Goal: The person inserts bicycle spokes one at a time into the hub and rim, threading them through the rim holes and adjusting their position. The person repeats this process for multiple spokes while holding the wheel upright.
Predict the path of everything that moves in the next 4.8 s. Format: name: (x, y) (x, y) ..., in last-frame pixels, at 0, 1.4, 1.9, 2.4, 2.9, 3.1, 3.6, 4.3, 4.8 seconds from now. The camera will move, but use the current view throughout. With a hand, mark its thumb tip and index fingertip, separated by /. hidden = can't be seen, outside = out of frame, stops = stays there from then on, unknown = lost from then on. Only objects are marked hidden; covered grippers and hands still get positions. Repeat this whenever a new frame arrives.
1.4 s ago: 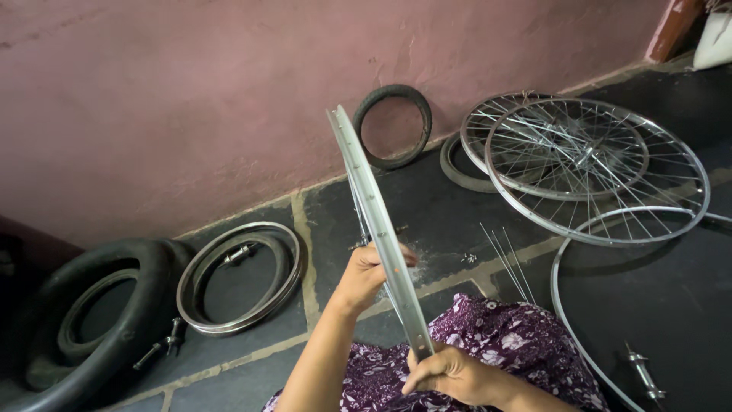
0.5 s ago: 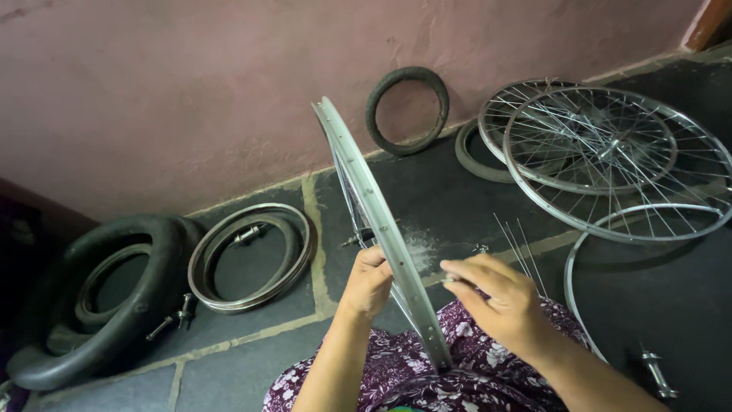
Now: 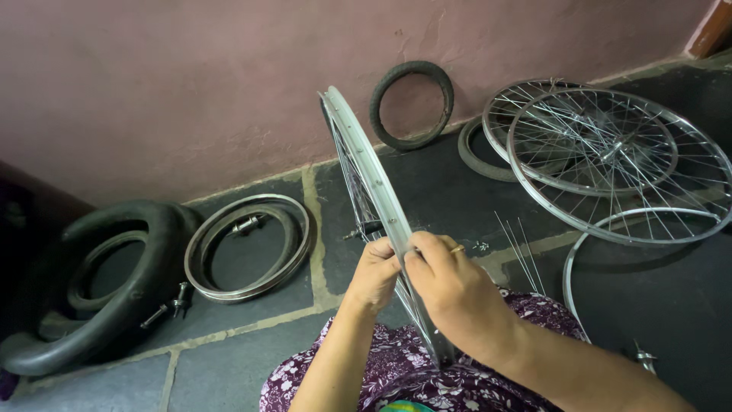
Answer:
right hand: (417, 268)/(411, 257) (407, 263)/(406, 251) (410, 261)/(409, 250) (410, 269)/(404, 250) (422, 254)/(421, 244) (416, 261)/(418, 250) (410, 262)/(408, 247) (409, 261)/(409, 246) (407, 273)/(403, 254)

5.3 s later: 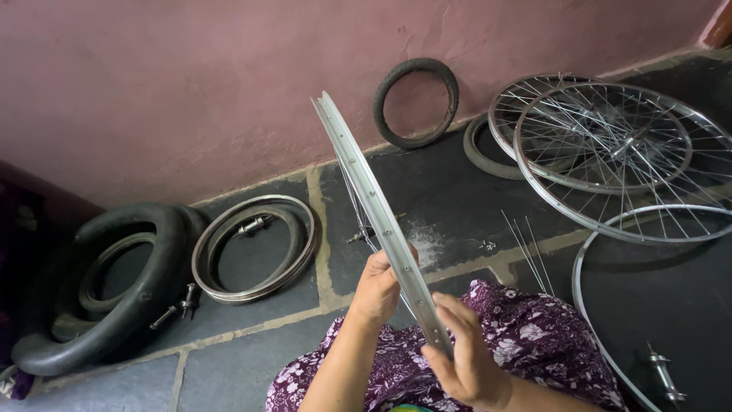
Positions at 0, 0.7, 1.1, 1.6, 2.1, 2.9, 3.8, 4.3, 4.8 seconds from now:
left hand: (403, 265)/(413, 263) (408, 253)/(412, 250) (406, 266)/(410, 261) (402, 275)/(404, 268) (399, 275)/(406, 267) (407, 261)/(417, 259) (408, 272)/(413, 268) (438, 306)/(390, 257) (317, 338)/(300, 269)
right hand: (429, 342)/(439, 302) (417, 273)/(412, 263) (419, 283)/(413, 275) (427, 331)/(422, 313) (634, 340)/(649, 313) (419, 344)/(408, 324) (436, 366)/(425, 349) (427, 365)/(420, 335) (425, 344)/(421, 305)

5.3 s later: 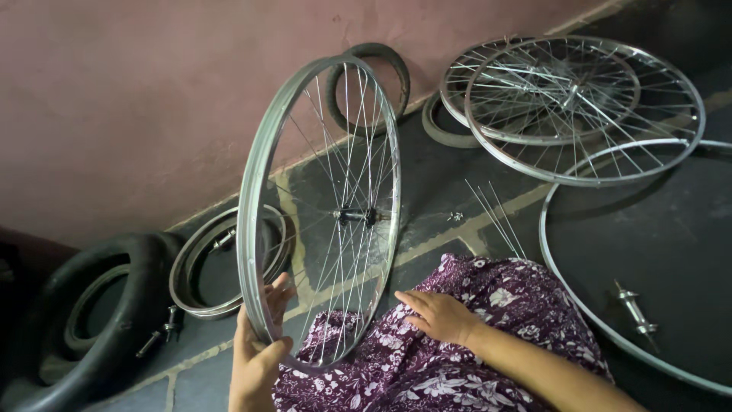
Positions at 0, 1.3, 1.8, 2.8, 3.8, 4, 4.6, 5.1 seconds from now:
left hand: (286, 348)/(267, 281) (285, 344)/(263, 290) (294, 346)/(276, 291) (282, 344)/(258, 295) (299, 349)/(281, 293) (305, 350)/(289, 295) (336, 345)/(293, 307) (309, 252)/(317, 227)
right hand: (404, 318)/(397, 289) (334, 219)/(335, 207) (363, 198)/(363, 187) (302, 246)/(264, 234) (290, 229)/(283, 217) (268, 239)/(275, 222) (322, 215)/(315, 213) (322, 227)/(314, 224)

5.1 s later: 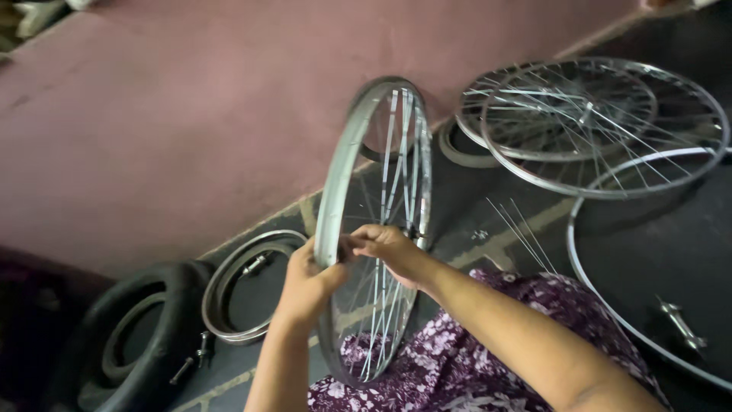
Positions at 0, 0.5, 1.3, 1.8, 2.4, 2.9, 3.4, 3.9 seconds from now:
silver spoked bicycle wheel with black hub: (387, 231) (360, 236) (360, 220) (358, 221) (357, 230) (379, 229) (375, 235) (364, 240)
left hand: (345, 269)/(351, 246) (298, 337)/(285, 321) (290, 307)/(278, 286) (311, 300)/(303, 280) (417, 282)/(403, 260) (423, 291)/(429, 284) (424, 298)/(427, 300) (413, 298)/(420, 298)
right hand: (353, 247)/(345, 245) (490, 235)/(485, 230) (486, 233)/(484, 234) (483, 245)/(480, 239) (427, 364)/(425, 361) (447, 383)/(444, 380) (452, 398)/(449, 394) (477, 330)/(468, 325)

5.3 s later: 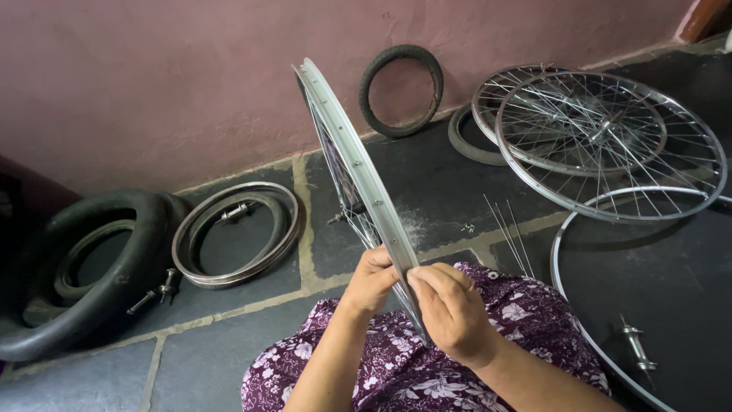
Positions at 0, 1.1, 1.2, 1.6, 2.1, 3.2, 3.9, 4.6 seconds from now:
silver spoked bicycle wheel with black hub: (361, 208) (359, 208) (360, 208) (360, 207) (360, 208) (360, 200) (335, 207) (353, 206)
left hand: (406, 268)/(413, 267) (399, 280)/(409, 275) (403, 277)/(413, 278) (404, 278)/(413, 277) (404, 281)/(414, 281) (380, 269)/(393, 245) (270, 331)/(256, 295) (282, 327)/(275, 293)
right hand: (410, 282)/(412, 269) (427, 315)/(438, 288) (426, 315)/(438, 288) (426, 316)/(437, 288) (424, 316)/(433, 290) (411, 299)/(424, 270) (386, 295)/(387, 262) (370, 196)/(377, 200)

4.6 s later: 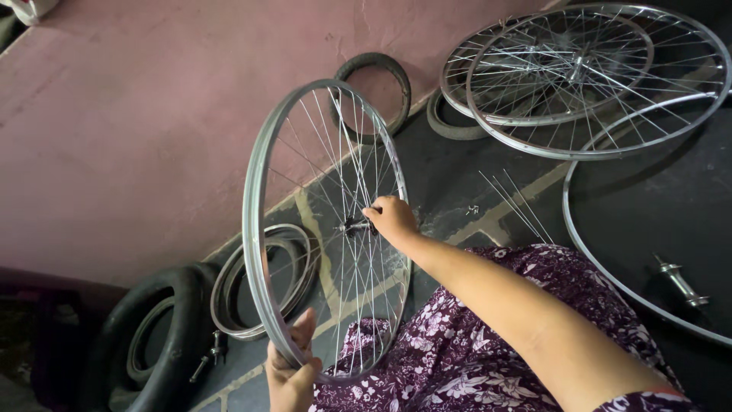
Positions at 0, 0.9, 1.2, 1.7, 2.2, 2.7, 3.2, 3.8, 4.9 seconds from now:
silver spoked bicycle wheel with black hub: (348, 227) (349, 227) (357, 226) (360, 223) (361, 226) (366, 221) (344, 225) stops
left hand: (315, 361)/(298, 331) (319, 361)/(303, 328) (325, 362)/(313, 329) (332, 362)/(322, 329) (338, 364)/(329, 321) (361, 354)/(342, 330) (308, 264)/(295, 243) (322, 334)/(308, 314) (314, 337)/(299, 312)
right hand: (366, 210)/(374, 211) (337, 270)/(306, 275) (332, 276)/(295, 275) (338, 241)/(353, 236) (299, 290)/(321, 256) (334, 225)/(325, 226) (324, 248)/(318, 249) (483, 213)/(479, 207) (471, 208)/(468, 204)

